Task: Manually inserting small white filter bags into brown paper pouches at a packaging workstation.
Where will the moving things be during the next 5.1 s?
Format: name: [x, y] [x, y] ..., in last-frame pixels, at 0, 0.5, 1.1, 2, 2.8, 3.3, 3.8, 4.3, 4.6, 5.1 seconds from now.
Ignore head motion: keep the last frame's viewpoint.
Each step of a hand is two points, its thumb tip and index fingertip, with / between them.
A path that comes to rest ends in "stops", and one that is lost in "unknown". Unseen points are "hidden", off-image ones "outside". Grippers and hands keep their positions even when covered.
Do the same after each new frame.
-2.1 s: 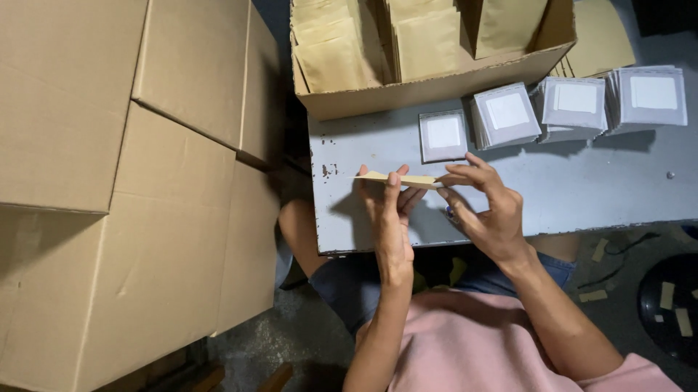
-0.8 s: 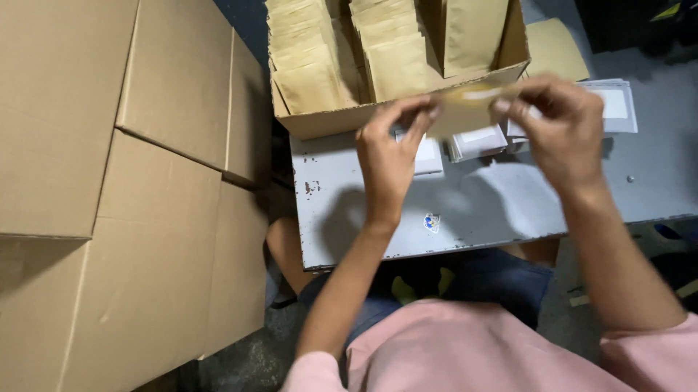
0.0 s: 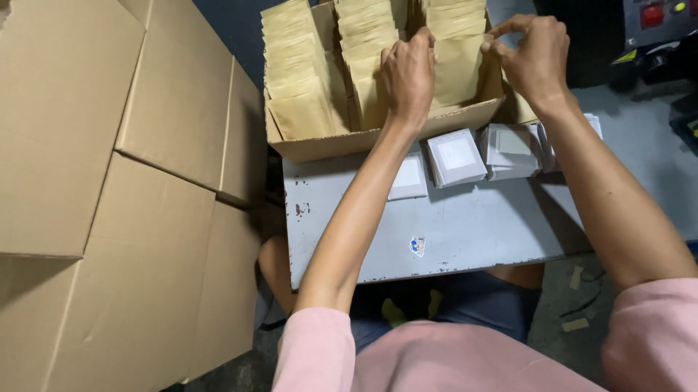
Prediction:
brown paper pouch: [519, 106] [520, 84] [528, 69] [392, 197] [381, 222] [379, 227] [386, 229] [388, 233] [389, 241] [356, 227]
left hand: [430, 52]/[430, 43] [428, 60]/[424, 32] [413, 69]/[404, 51] [364, 196]/[363, 202] [359, 222]/[354, 225] [358, 229]/[355, 232] [365, 234]/[361, 234] [359, 233]/[358, 232] [360, 231]/[363, 234] [371, 239]/[334, 200]
right hand: [482, 44]/[492, 35] [512, 73]/[542, 40] [530, 52]/[543, 40] [434, 207]/[436, 179] [416, 228]/[419, 204] [411, 234]/[412, 222] [421, 234]/[423, 230] [428, 233]/[419, 233] [429, 240]/[410, 238] [385, 268]/[372, 240]

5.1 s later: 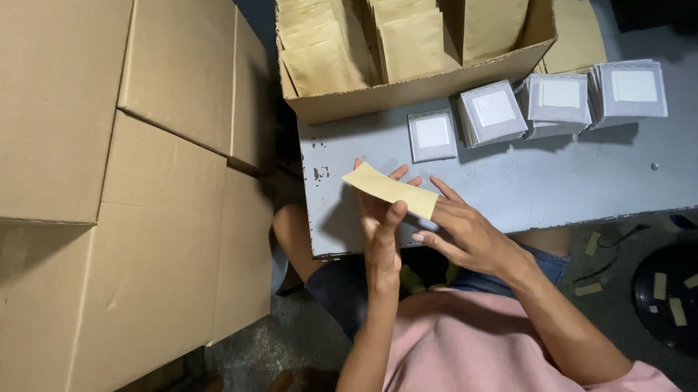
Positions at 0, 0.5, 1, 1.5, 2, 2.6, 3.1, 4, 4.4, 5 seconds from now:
brown paper pouch: [393, 189] [343, 185] [332, 189] [328, 187] [333, 184] [336, 186] [335, 187] [362, 183] [377, 184] [418, 172]
white filter bag: [432, 135] [432, 135] [399, 144] [399, 146] [412, 172] [398, 180] [393, 183] hidden hidden hidden
left hand: [406, 202]/[359, 161] [348, 186]/[305, 177] [339, 193]/[294, 179] [334, 190]/[291, 181] [316, 183]/[307, 181] [339, 182]/[304, 182] [331, 187]/[306, 184] [361, 178]/[330, 178] [355, 183]/[354, 170] [395, 161]/[394, 166]
right hand: [417, 234]/[405, 205] [423, 174]/[435, 147] [399, 175]/[409, 161] [406, 172]/[404, 124] [409, 176]/[424, 143] [411, 180]/[403, 173] [406, 185]/[397, 182] [402, 193]/[394, 160] [401, 195]/[408, 161] [423, 194]/[426, 179]

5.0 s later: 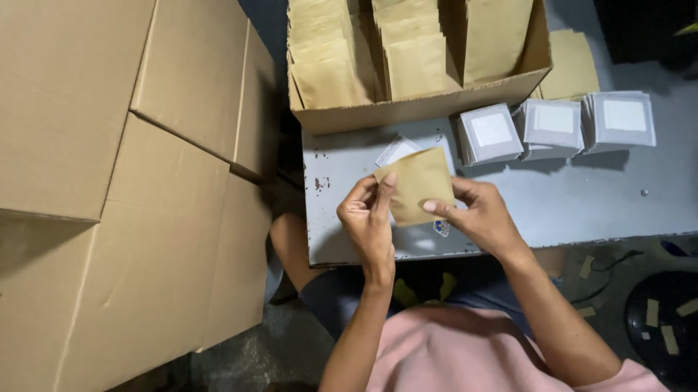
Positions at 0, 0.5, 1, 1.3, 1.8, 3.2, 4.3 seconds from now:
brown paper pouch: [417, 187] [440, 148] [522, 30] [503, 38] [502, 41] stops
brown paper pouch: [570, 65] [570, 65] [570, 65] [570, 65] [570, 65] [489, 125] [402, 200]
left hand: [395, 175]/[394, 180] [413, 129]/[415, 130] [489, 15]/[494, 4] [487, 16]/[488, 6] [477, 18]/outside [459, 158]/[443, 146] [382, 207]/[375, 208]
right hand: [421, 209]/[424, 194] [456, 185]/[455, 175] [546, 8]/outside [536, 12]/[552, 2] [536, 16]/[549, 6] [495, 148]/[511, 120] [434, 209]/[444, 199]

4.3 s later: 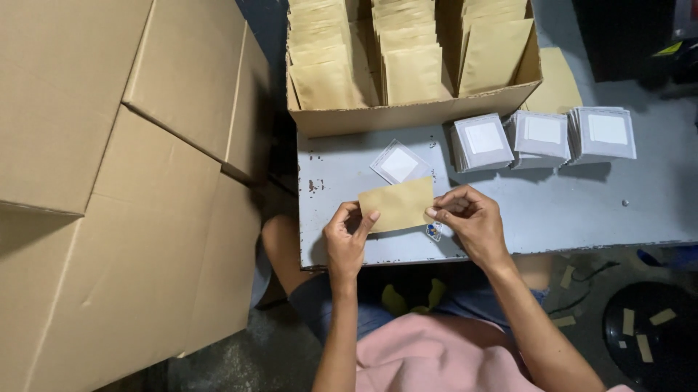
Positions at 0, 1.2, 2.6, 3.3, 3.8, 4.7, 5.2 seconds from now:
brown paper pouch: [397, 205] [399, 206] [406, 211] [403, 217] [414, 206] [327, 190] [323, 188]
left hand: [378, 211]/[371, 211] [377, 208]/[371, 211] [378, 214]/[373, 213] [368, 207]/[375, 209] [379, 219]/[372, 204] [326, 183]/[294, 177] [317, 182]/[291, 181]
right hand: [429, 215]/[438, 204] [424, 218]/[428, 203] [431, 217]/[425, 214] [434, 219]/[422, 219] [445, 199]/[428, 206] [392, 175]/[405, 155] [394, 182]/[401, 140]

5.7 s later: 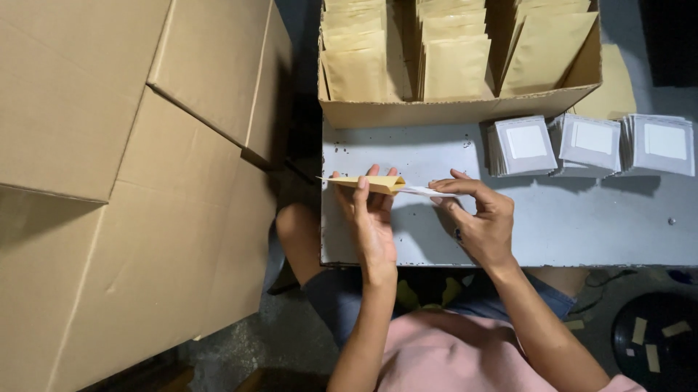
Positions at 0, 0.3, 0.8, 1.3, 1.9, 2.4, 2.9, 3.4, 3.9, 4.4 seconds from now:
brown paper pouch: [363, 183] [374, 184] [378, 187] [386, 189] [395, 190] [426, 190] [449, 203] [487, 164] [586, 19] [550, 60]
left hand: [360, 180]/[333, 173] [376, 178]/[340, 174] [388, 183]/[343, 179] [403, 187]/[350, 176] [412, 188]/[362, 178] [400, 191]/[413, 174] [442, 182]/[434, 177] [491, 139]/[480, 128] [568, 6]/outside [540, 38]/[540, 25]
right hand: [435, 198]/[438, 191] [429, 201]/[429, 194] [434, 200]/[424, 196] [434, 201]/[434, 188] [431, 204]/[439, 170] [452, 199]/[457, 190] [454, 224]/[457, 196] [509, 167]/[516, 158] outside [601, 39]/[608, 31]

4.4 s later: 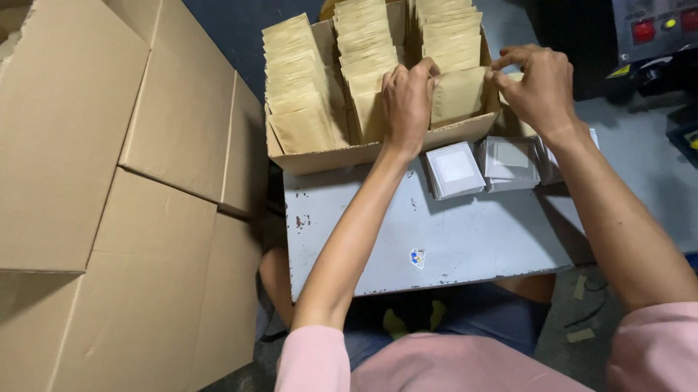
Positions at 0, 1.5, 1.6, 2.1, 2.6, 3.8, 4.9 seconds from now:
brown paper pouch: [513, 109] [516, 96] [517, 95] [569, 38] [382, 212] [368, 236] [375, 241]
left hand: [440, 81]/[435, 72] [426, 64]/[419, 45] [415, 71]/[406, 57] [391, 153]/[386, 147] [360, 223]/[362, 232] [338, 241]/[342, 242] [339, 242]/[347, 241]
right hand: [490, 75]/[495, 67] [503, 113]/[535, 76] [510, 112]/[542, 70] [574, 54]/[613, 48] [422, 213]/[421, 211] [398, 236]/[402, 230] [406, 242]/[392, 248]

